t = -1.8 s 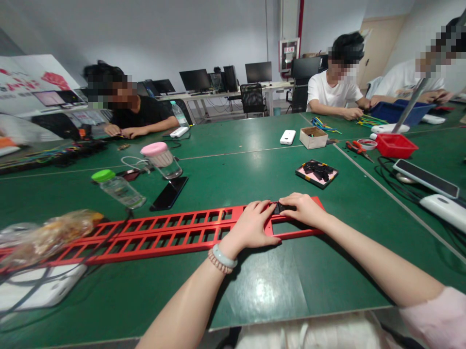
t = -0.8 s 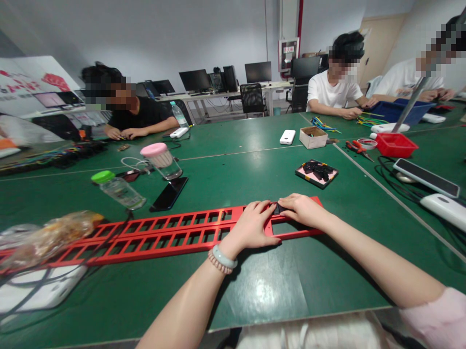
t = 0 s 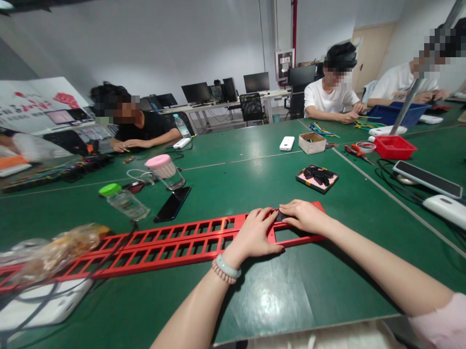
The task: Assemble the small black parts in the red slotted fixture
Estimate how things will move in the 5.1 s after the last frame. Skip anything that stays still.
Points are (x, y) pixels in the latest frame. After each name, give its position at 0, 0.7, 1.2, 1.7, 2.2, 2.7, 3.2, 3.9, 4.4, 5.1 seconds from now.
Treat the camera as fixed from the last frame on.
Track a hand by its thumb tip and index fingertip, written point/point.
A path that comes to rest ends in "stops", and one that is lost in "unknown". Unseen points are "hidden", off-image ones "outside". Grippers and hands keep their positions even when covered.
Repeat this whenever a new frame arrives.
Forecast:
right hand: (283, 220)/(275, 213) (284, 221)/(275, 214) (289, 207)/(280, 202) (314, 184)/(312, 182) (312, 184)/(310, 184) (313, 184)/(311, 184) (314, 184)/(311, 184) (313, 185)/(311, 185) (312, 186)/(310, 186) (313, 184)/(309, 180)

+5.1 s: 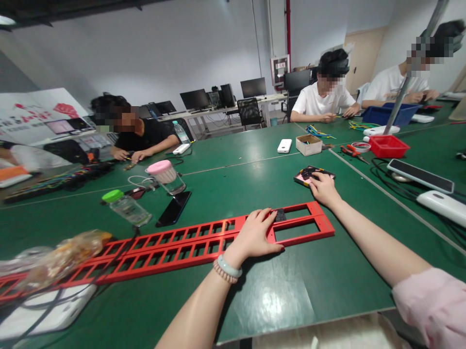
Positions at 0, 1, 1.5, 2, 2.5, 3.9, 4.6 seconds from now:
small black plastic part: hidden (318, 179) (316, 181) (316, 181) (316, 186) (291, 210) (293, 211)
right hand: (311, 184)/(308, 180) (313, 184)/(315, 171) (311, 184)/(313, 173) (309, 185)/(313, 175) (309, 191)/(312, 179) (290, 218)/(282, 205) (291, 218)/(284, 205)

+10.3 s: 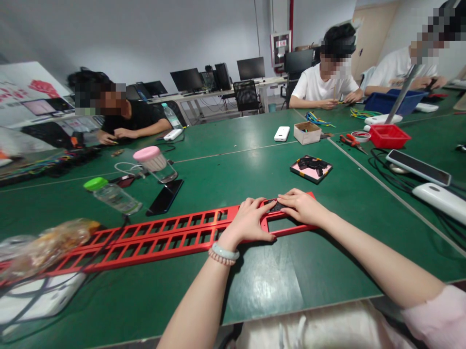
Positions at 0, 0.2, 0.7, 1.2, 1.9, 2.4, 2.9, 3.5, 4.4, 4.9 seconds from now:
small black plastic part: hidden hidden hidden hidden hidden hidden (303, 160) (301, 161) (299, 177) (291, 194)
right hand: (283, 210)/(275, 201) (283, 210)/(274, 201) (281, 210)/(273, 201) (281, 208)/(273, 202) (283, 205)/(275, 199) (299, 173)/(296, 170) (298, 165)/(308, 162) (295, 167)/(306, 163) (292, 185)/(294, 175) (288, 201)/(285, 188)

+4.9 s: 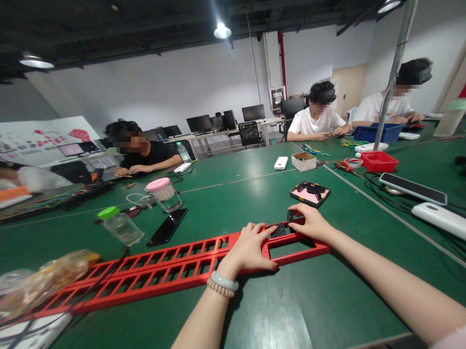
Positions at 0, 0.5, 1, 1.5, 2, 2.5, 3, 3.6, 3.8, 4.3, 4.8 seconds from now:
small black plastic part: (294, 217) (292, 224) stops
right hand: (292, 225)/(288, 212) (290, 232)/(285, 220) (290, 233)/(285, 220) (290, 233)/(283, 220) (291, 232)/(284, 221) stops

